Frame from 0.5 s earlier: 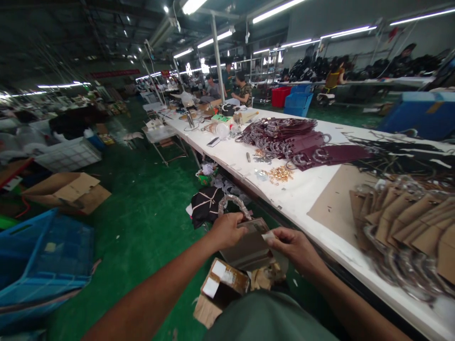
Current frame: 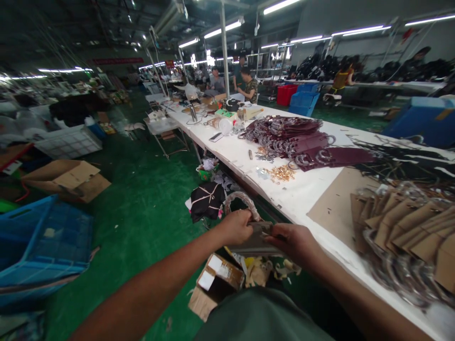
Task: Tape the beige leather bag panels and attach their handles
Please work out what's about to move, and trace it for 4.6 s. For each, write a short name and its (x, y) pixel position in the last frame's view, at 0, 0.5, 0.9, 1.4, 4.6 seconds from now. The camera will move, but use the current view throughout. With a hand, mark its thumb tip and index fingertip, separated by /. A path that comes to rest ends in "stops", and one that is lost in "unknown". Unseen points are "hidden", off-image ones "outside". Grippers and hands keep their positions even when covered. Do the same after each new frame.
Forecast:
beige leather bag panel with ring handle: (250, 239) (246, 247) (240, 238) (245, 246) hidden
left hand: (251, 229)/(259, 227) (262, 234)/(256, 228) (258, 230)/(253, 228) (259, 237)/(253, 232) unknown
right hand: (267, 238)/(277, 244) (266, 229)/(274, 233) (270, 232)/(267, 234) (268, 238)/(265, 241) unknown

